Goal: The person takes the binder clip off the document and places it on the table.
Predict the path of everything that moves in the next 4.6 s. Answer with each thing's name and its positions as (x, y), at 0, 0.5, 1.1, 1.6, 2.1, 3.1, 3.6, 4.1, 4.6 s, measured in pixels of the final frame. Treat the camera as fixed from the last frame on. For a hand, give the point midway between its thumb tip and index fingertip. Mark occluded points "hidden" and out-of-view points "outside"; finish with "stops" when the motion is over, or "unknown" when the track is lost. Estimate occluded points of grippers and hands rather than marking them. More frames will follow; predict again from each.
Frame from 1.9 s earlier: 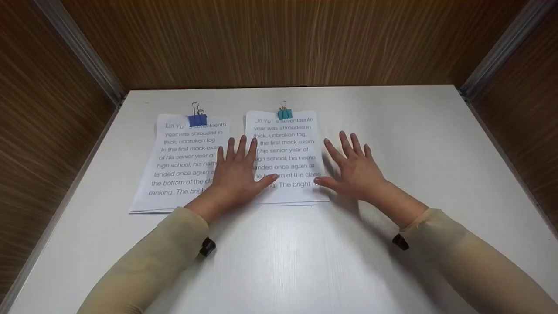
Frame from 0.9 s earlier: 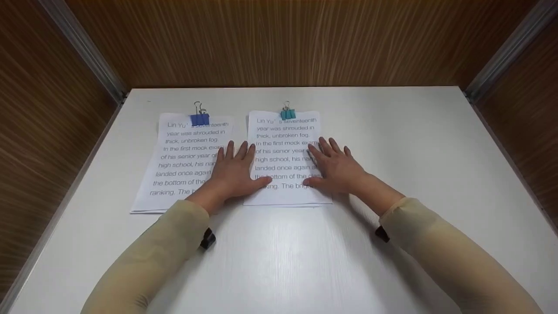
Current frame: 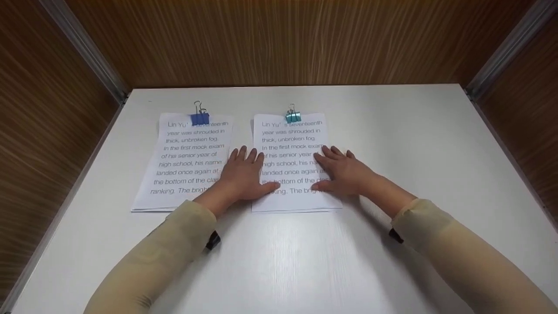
stack of printed white paper: (293, 160) (303, 170) (312, 181) (316, 189) (318, 192) (320, 197) stops
teal binder clip: (293, 117) (302, 125) (311, 135) (317, 140) (318, 142) stops
left hand: (275, 166) (284, 177) (292, 189) (297, 197) unknown
right hand: (318, 168) (328, 180) (339, 194) (344, 203) unknown

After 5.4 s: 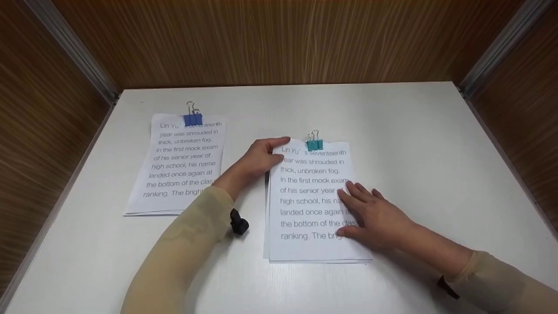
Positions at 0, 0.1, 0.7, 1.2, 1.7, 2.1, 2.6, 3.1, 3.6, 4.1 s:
teal binder clip: (315, 145) (315, 144) (317, 137) (322, 132) (327, 131) (330, 131) (330, 132) (344, 110) (389, 123) (407, 141)
left hand: (292, 146) (292, 145) (292, 140) (294, 136) (297, 135) (298, 134) (300, 135) (296, 138) (290, 138) (288, 139)

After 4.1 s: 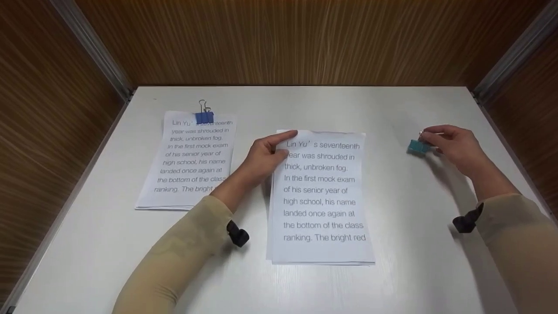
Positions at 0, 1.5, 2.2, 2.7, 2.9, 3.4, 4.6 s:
stack of printed white paper: (319, 194) (323, 194) (323, 195) (323, 195) (324, 195) (324, 194) (354, 178)
left hand: (298, 140) (301, 141) (300, 147) (299, 190) (299, 198) (300, 208) (329, 190)
right hand: (426, 131) (426, 130) (379, 163) (359, 196) (354, 203) (354, 210) (380, 196)

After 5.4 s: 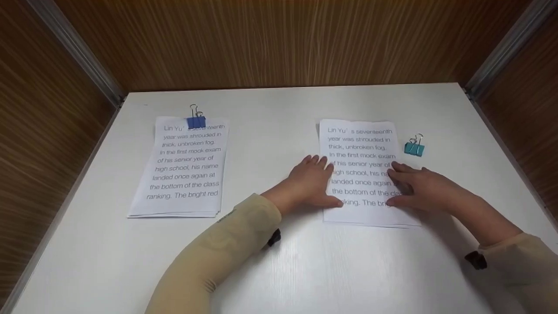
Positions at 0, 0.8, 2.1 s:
left hand: (341, 181) (345, 178) (186, 172)
right hand: (390, 185) (393, 183) (263, 161)

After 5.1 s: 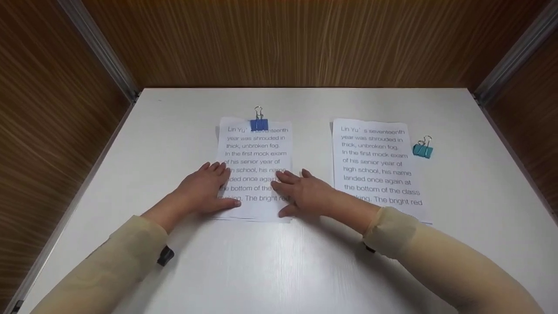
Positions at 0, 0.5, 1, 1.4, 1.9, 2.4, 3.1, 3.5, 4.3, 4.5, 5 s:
stack of printed white paper: (254, 167) (272, 172) (281, 177) (285, 182) stops
blue binder clip: (259, 125) (275, 129) (284, 133) (286, 136) (290, 138) (289, 138) (289, 138) (289, 138) (290, 136) (290, 137) (292, 133)
left hand: (239, 183) (257, 189) (267, 196) (271, 200) (274, 203) (271, 183) (266, 140) (269, 142) (273, 134) stops
right hand: (280, 196) (298, 204) (309, 210) unknown

